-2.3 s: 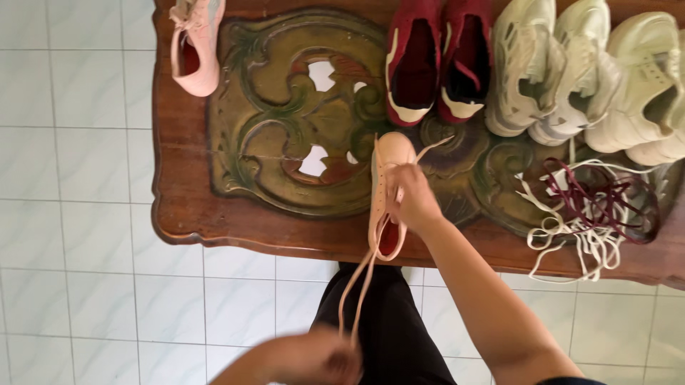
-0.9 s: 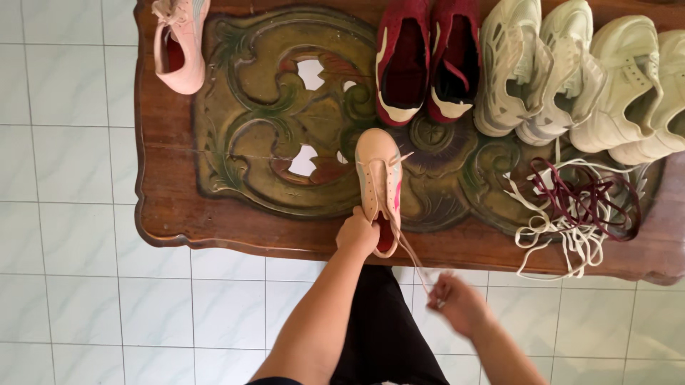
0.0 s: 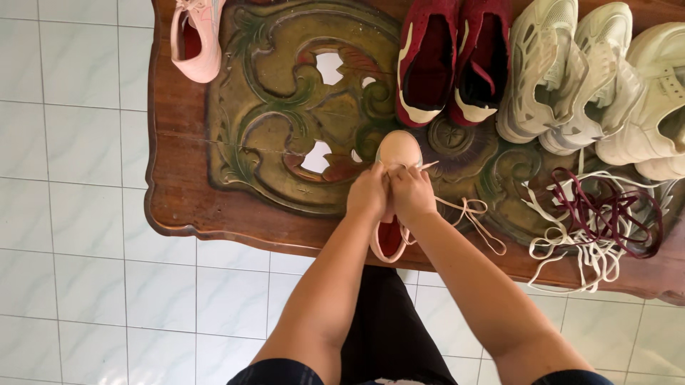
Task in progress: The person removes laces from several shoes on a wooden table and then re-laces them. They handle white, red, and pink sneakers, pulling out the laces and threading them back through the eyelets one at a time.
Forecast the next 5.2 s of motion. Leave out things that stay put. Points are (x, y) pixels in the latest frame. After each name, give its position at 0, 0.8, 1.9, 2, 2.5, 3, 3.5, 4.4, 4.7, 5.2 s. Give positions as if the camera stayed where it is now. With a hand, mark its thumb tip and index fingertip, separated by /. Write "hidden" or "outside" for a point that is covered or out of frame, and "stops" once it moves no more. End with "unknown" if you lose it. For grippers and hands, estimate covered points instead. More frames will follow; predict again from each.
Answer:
pink sneaker: (395, 195) (394, 192) (388, 198) (387, 199) (374, 187) (368, 193) (338, 117) (370, 44) stops
pink sneaker: (197, 32) (197, 32) (197, 32) (197, 32) (197, 32) (197, 32) (197, 32) (181, 11) (220, 62) (401, 187)
pink shoelace: (449, 207) (456, 210) (454, 209) (452, 209) (462, 214) (475, 257) (619, 227) stops
pink shoelace: (193, 5) (193, 5) (193, 5) (193, 5) (193, 5) (193, 5) (193, 5) (193, 5) (213, 43) (411, 189)
left hand: (384, 175)/(382, 168) (394, 185)/(397, 176) (383, 202)/(380, 201) (378, 204)/(375, 203) (417, 245)/(415, 244) (370, 259)/(357, 239) (350, 190)/(333, 191) (201, 98)/(174, 62) (250, 131)/(240, 127) (419, 256)/(415, 252)
right hand: (395, 191)/(393, 184) (404, 203)/(411, 194) (397, 176)/(401, 176) (398, 173)/(404, 176) (408, 249)/(407, 210) (489, 241)/(494, 230) (626, 246)/(678, 232) (558, 286)/(582, 268) (537, 279)/(552, 261) (421, 235)/(423, 219)

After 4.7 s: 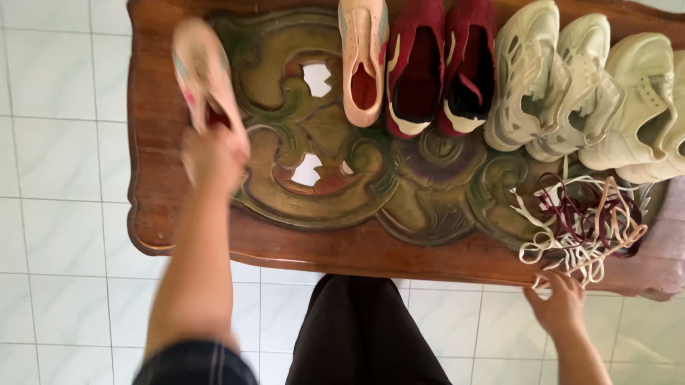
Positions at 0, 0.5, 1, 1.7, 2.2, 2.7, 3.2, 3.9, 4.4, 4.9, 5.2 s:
pink sneaker: (210, 94) (395, 209) (396, 219) (393, 219) (392, 217) (397, 221) (395, 217) (388, 215) stops
pink shoelace: (201, 73) (404, 209) (405, 222) (384, 214) (406, 211) (404, 216) (403, 212) (391, 213) (372, 213) (387, 212) (391, 213)
left hand: (238, 154)/(228, 150) (414, 273)/(409, 269) (378, 224)/(383, 206) (347, 210)/(332, 193) (390, 238)/(391, 227) (380, 230)/(374, 210) (393, 227)/(394, 221) (360, 208)/(351, 205) (301, 200)/(301, 210) (390, 238)/(380, 227) (380, 235)/(376, 222)
right hand: (525, 287)/(538, 268) (414, 251)/(415, 235) (398, 240)/(412, 225) (398, 239)/(402, 223) (442, 222)/(436, 214) (445, 220)/(457, 199) (402, 230)/(417, 216) (401, 231)/(412, 228) (403, 230)/(409, 229) (393, 227)/(392, 220) (413, 213)/(416, 206)

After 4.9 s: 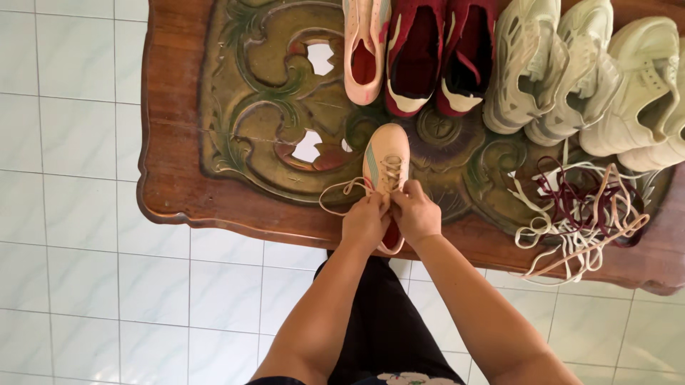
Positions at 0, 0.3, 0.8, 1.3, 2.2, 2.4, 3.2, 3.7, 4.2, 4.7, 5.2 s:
pink shoelace: (383, 182) (388, 185) (386, 178) (386, 173) (392, 184) (386, 177) (403, 183) (401, 174) (385, 177) (375, 184) (380, 180)
left hand: (389, 213)/(378, 202) (379, 211)/(375, 198) (384, 211)/(374, 196) (363, 171)/(364, 168) (383, 208)/(375, 197) (382, 205)/(373, 198) (389, 203)/(387, 188) (397, 174)/(389, 176) (347, 161)/(342, 159) (326, 201)/(308, 191) (399, 200)/(389, 195)
right hand: (391, 203)/(392, 196) (413, 191)/(417, 184) (391, 207)/(391, 194) (403, 197)/(395, 187) (421, 201)/(422, 186) (393, 205)/(391, 199) (463, 205)/(480, 192) (409, 202)/(420, 198) (413, 197)/(420, 198) (406, 201)/(420, 195) (407, 189)/(406, 184)

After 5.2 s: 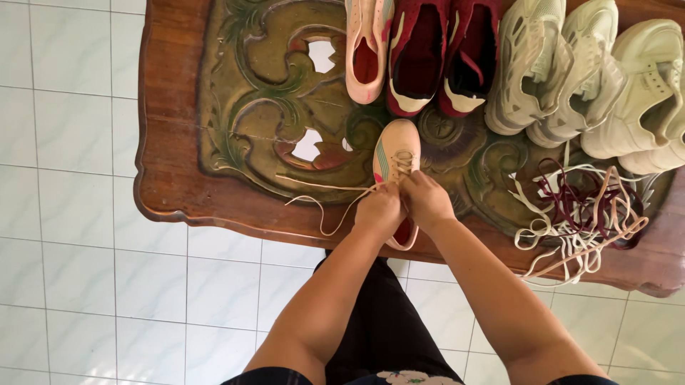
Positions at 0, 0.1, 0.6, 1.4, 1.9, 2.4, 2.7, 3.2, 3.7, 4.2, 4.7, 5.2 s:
pink shoelace: (383, 182) (387, 184) (390, 183) (407, 182) (403, 176) (411, 177) (405, 178) (399, 175) (398, 178) (375, 180) (408, 171) (405, 179)
left hand: (402, 202)/(392, 197) (399, 206)/(390, 195) (400, 207)/(392, 198) (400, 200)/(392, 193) (400, 206)/(396, 198) (412, 210)/(404, 178) (392, 196)/(399, 179) (380, 163)/(373, 158) (338, 153)/(334, 150) (300, 167)/(289, 184) (402, 193)/(395, 180) (393, 194)/(385, 183)
right hand: (410, 191)/(410, 186) (424, 184)/(425, 180) (408, 196)/(407, 185) (471, 204)/(486, 197) (421, 195)/(419, 188) (426, 199)/(446, 188) (415, 201)/(425, 196) (415, 199)/(420, 203) (423, 196)/(422, 208) (418, 202)/(426, 201) (429, 179)/(430, 177) (442, 177)/(441, 167)

